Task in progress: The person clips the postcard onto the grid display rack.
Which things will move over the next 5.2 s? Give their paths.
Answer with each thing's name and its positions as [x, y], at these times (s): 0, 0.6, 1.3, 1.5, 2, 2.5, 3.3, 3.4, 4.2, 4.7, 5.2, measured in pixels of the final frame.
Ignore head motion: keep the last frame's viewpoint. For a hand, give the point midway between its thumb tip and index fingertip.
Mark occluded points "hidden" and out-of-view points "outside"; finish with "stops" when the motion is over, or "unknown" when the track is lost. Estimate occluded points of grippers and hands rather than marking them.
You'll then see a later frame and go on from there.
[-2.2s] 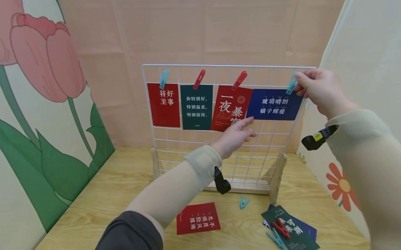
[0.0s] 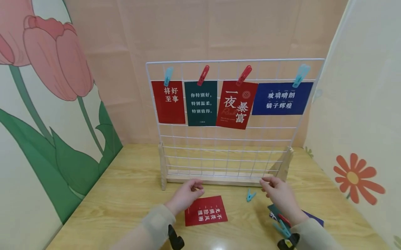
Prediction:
red postcard: [206, 211] [206, 211] [206, 211] [210, 213] [211, 216] [209, 216] [200, 210] [202, 209] [197, 193] [189, 177] [179, 165]
light blue clothespin: [250, 197] [250, 197] [250, 197] [250, 197] [250, 201] [252, 205] [240, 193] [236, 189] [224, 175] [216, 166] [202, 155]
left hand: [212, 186] [216, 194] [226, 199] [227, 200] [227, 202] [224, 199] [210, 186] [208, 184] [195, 174] [184, 162] [174, 151]
right hand: [268, 180] [265, 194] [257, 192] [257, 192] [257, 193] [257, 195] [245, 182] [243, 179] [233, 168] [225, 160] [213, 151]

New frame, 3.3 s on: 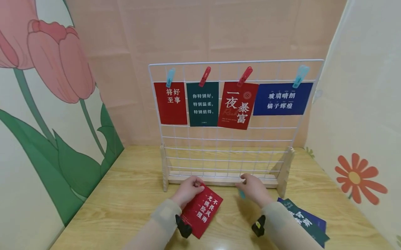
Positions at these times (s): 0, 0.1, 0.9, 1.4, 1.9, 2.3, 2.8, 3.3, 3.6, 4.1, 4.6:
red postcard: [202, 210] [205, 209] [200, 193] [191, 178] [182, 165] [178, 157] [181, 155] [182, 153] stops
light blue clothespin: [242, 193] [238, 189] [226, 175] [219, 166] [205, 155] [197, 151] [195, 140] [195, 135] [195, 135] [192, 137] [192, 137]
left hand: [211, 186] [209, 185] [197, 175] [186, 163] [176, 152] [173, 145] [177, 143] [178, 141] stops
right hand: [246, 182] [244, 180] [234, 168] [227, 160] [215, 151] [206, 146] [204, 137] [207, 131] [206, 131] [203, 132] [201, 132]

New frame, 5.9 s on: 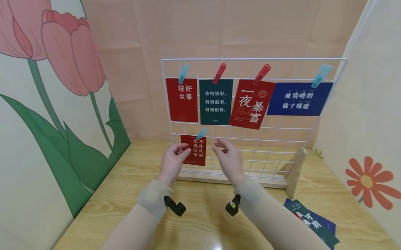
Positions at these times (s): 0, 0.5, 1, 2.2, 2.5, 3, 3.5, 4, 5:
dark green postcard: [312, 222] [312, 222] [312, 222] [312, 222] [315, 224] [307, 226] [279, 224] [253, 221] [246, 220]
red clothespin: [299, 216] [299, 216] [299, 216] [299, 216] [299, 216] [294, 221] [270, 220] [244, 216] [237, 218]
dark blue postcard: [325, 222] [325, 222] [325, 222] [325, 222] [311, 200] [302, 213] [282, 215] [287, 236] [276, 224]
light blue clothespin: hidden hidden hidden [293, 231] [293, 231] [289, 231] [265, 230] [240, 226] [232, 231]
left hand: [197, 147] [209, 156] [223, 166] [254, 194] [255, 197] [253, 199] [259, 208] [245, 206] [237, 214]
right hand: [222, 142] [236, 153] [251, 162] [311, 204] [317, 210] [307, 213] [284, 212] [261, 210] [255, 199]

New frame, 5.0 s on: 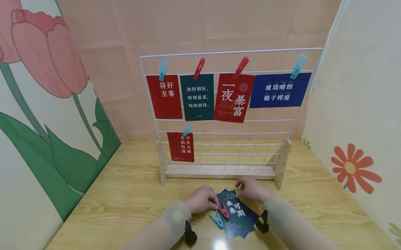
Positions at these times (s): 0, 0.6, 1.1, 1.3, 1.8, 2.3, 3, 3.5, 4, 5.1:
dark green postcard: [234, 213] [233, 213] [232, 212] [232, 212] [231, 210] [233, 206] [228, 196] [225, 189] [223, 185] [219, 175]
red clothespin: [224, 212] [208, 216] [207, 204] [206, 203] [207, 201] [204, 197] [201, 185] [200, 181] [200, 176] [201, 164]
left hand: [226, 208] [211, 212] [207, 204] [207, 202] [208, 201] [206, 196] [203, 185] [204, 181] [203, 176] [204, 165]
right hand: [243, 192] [241, 195] [241, 195] [242, 196] [243, 194] [246, 187] [246, 176] [244, 173] [242, 170] [238, 161]

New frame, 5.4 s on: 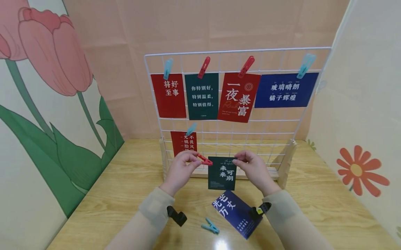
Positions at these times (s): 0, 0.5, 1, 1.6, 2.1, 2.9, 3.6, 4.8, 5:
dark green postcard: [222, 174] [221, 168] [220, 161] [218, 152] stops
red clothespin: [205, 160] [206, 155] [206, 147] [204, 135] [205, 131] [209, 128] [210, 128] [212, 129] [212, 131]
left hand: [208, 162] [210, 156] [209, 148] [209, 138] [211, 133] [215, 130] stops
right hand: [241, 158] [240, 154] [239, 148] [237, 140] [236, 137] stops

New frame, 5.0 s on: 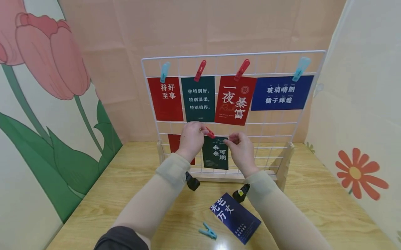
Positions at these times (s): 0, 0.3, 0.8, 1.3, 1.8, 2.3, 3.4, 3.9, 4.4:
left hand: [215, 131] [214, 131] [216, 132] [217, 132] [209, 140] [210, 166] [213, 220] [213, 230] [212, 228]
right hand: [235, 138] [235, 139] [235, 138] [236, 138] [238, 152] [240, 173] [233, 196] stops

